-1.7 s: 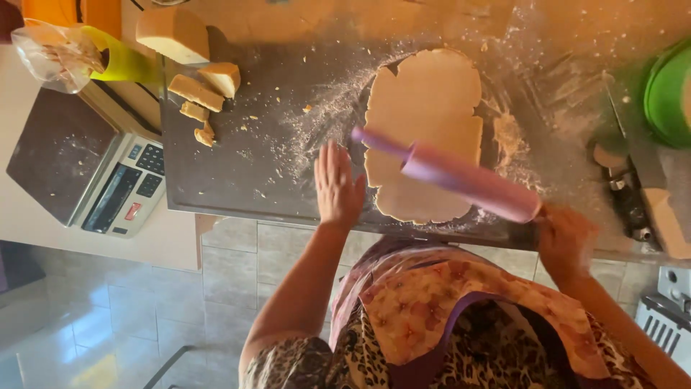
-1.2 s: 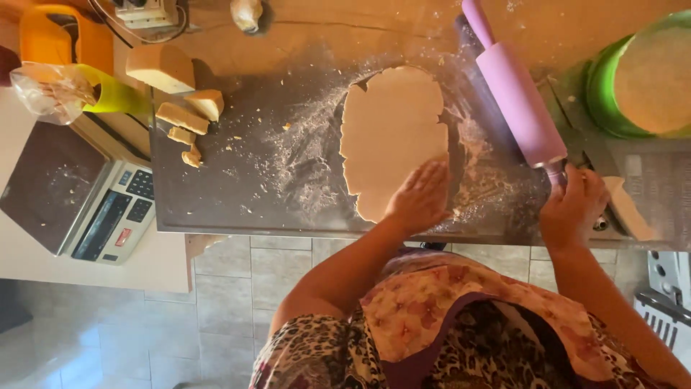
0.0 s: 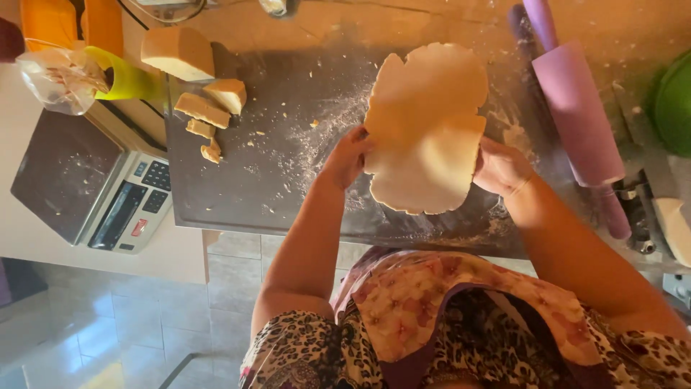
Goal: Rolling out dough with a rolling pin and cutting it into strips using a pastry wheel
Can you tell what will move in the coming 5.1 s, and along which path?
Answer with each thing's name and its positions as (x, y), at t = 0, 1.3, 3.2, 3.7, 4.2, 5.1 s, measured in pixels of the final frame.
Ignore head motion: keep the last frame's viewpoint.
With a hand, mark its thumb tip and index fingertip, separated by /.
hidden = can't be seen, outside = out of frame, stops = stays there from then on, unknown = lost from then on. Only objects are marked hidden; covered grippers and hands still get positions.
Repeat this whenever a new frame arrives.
purple rolling pin: (578, 115) (578, 115) (578, 115) (578, 115) (576, 118) (398, 201)
sheet of dough: (425, 130) (435, 155) stops
left hand: (379, 147)/(378, 128) (362, 157)/(356, 146) (399, 177)/(365, 146) (498, 171)/(478, 123) (427, 141)/(389, 105) (330, 186)/(326, 172)
right hand: (481, 143)/(452, 136) (502, 183)/(512, 188) unknown

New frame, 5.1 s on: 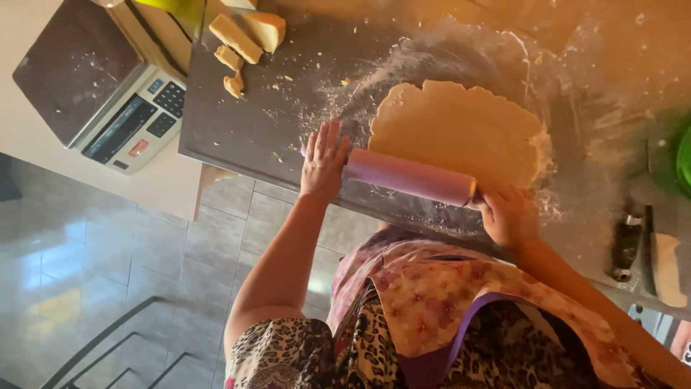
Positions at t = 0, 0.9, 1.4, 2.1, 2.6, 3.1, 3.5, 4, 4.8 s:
purple rolling pin: (410, 177) (435, 200) (496, 118) (575, 142) (583, 134) (583, 134) (583, 134) (577, 140) (455, 183)
sheet of dough: (457, 138) (457, 138) (457, 138) (457, 138) (454, 144) (443, 120) (452, 132) (451, 127) (451, 127)
left hand: (346, 148)/(347, 132) (357, 187)/(360, 180) (401, 101)/(417, 88) (414, 177)/(391, 138) (426, 208)/(440, 161) (417, 120)/(384, 83) (479, 107)/(467, 55) (429, 148)/(418, 102) (360, 174)/(333, 142)
right hand: (486, 200)/(487, 195) (515, 227)/(508, 208) (581, 153)/(579, 157) (607, 227)/(610, 206) (482, 221)/(479, 180) (475, 146)/(503, 107) (493, 197)/(522, 171) (593, 228)/(600, 231) (520, 222)/(519, 224)

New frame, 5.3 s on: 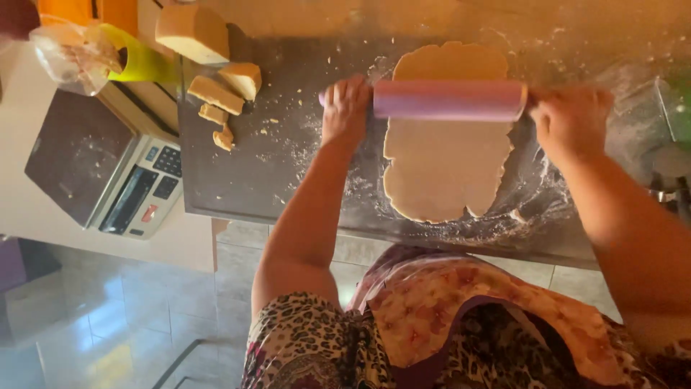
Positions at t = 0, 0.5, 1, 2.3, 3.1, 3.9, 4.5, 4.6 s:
purple rolling pin: (449, 100) (438, 153) (440, 233) (445, 240) (456, 53) (500, 197) (625, 150) (624, 150)
left hand: (356, 107)/(367, 90) (352, 150)/(360, 135) (360, 228)/(367, 211) (363, 233)/(371, 218) (353, 61)/(370, 42) (395, 200)/(385, 169) (511, 196)/(515, 142) (489, 230)/(497, 179)
right hand: (544, 109)/(539, 114) (529, 160)/(516, 153) (526, 245)/(514, 233) (526, 246)/(520, 234) (552, 67)/(541, 65) (569, 242)/(567, 240) (640, 250)/(655, 235) (631, 251)/(651, 235)

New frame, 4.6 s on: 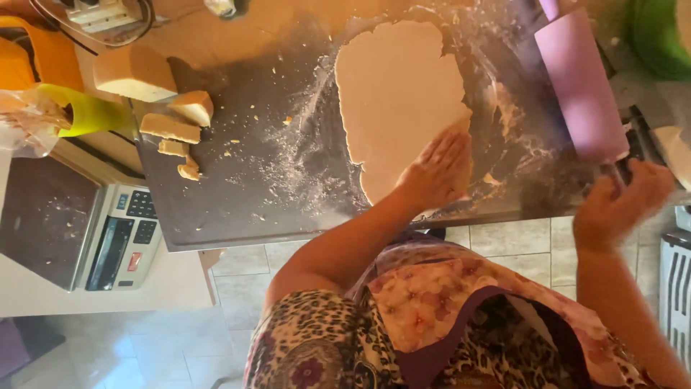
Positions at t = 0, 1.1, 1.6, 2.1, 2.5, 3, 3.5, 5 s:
purple rolling pin: (581, 86) (579, 91) (579, 91) (579, 91) (579, 91) (582, 96) (506, 115) (396, 2)
sheet of dough: (404, 116) (405, 110) (401, 98) stops
left hand: (473, 197)/(468, 145) (360, 85)/(359, 67) (381, 170)/(383, 161) (373, 123)/(358, 102) (472, 117)/(466, 72) (424, 57)/(399, 15) (356, 195)/(329, 164) (288, 26)/(296, 2)
right hand: (613, 183)/(627, 163) (456, 97)/(459, 93) (447, 152)/(432, 146) (499, 188)/(501, 184) (595, 178)/(625, 156) (606, 180)/(612, 181) (568, 173)/(572, 180) outside

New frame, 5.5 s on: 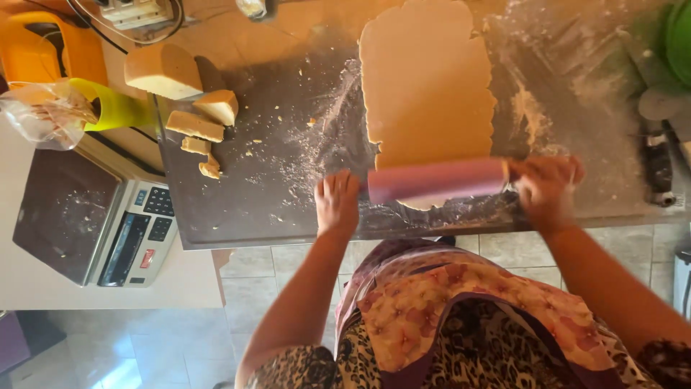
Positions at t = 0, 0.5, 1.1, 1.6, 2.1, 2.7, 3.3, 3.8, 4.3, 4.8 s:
purple rolling pin: (438, 180) (418, 134) (416, 92) (448, 181) outside (493, 198) (612, 32) stops
black-handled pastry wheel: (658, 147) (658, 147) (658, 147) (658, 147) (658, 147) (658, 147) (676, 147) outside (446, 186) (563, 111)
left hand: (348, 191)/(352, 184) (330, 153)/(334, 136) (325, 124)/(332, 112) (356, 203)/(362, 185) (334, 37)/(343, 14) (370, 208)/(371, 184) (489, 69)/(461, 34) (430, 222)/(392, 191) (459, 220)/(429, 199) (453, 194)/(413, 175)
right hand: (528, 186)/(513, 163) (516, 127)/(492, 122) (524, 91)/(509, 75) (537, 169)/(525, 162) unknown

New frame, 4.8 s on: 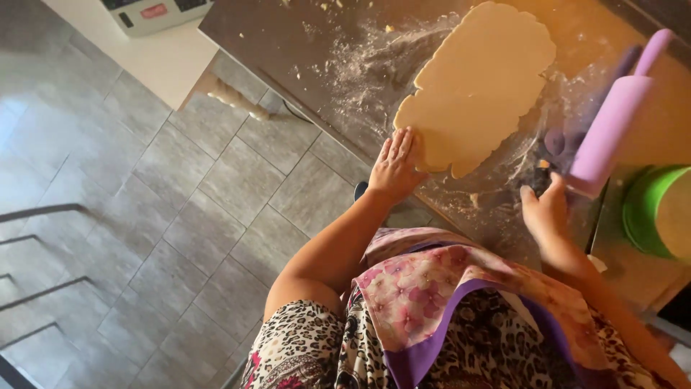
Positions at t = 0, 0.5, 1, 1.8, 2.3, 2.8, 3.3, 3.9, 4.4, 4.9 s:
purple rolling pin: (610, 135) (610, 135) (628, 137) (522, 38) (447, 122) (519, 52) (428, 161) (525, 141) (614, 153) (605, 147)
black-handled pastry wheel: (543, 173) (544, 181) (544, 181) (544, 181) (544, 181) (544, 181) (544, 181) (544, 181) (544, 181) (520, 150)
left hand: (427, 176)/(417, 134) (490, 94)/(487, 46) (463, 158)/(469, 116) outside (376, 87)/(384, 83) (427, 8)/(455, 1) (360, 125)/(367, 117) (412, 138)/(418, 100) (482, 102)/(491, 58) (418, 184)/(415, 140)
right hand: (528, 187)/(548, 177) (555, 218)/(577, 211) (581, 218)/(582, 226) (573, 93)/(570, 89) (502, 185)/(494, 175) (577, 102)/(575, 97) (487, 212)/(478, 195) (539, 218)/(536, 216) (555, 223)/(566, 218) (517, 181)/(530, 173)

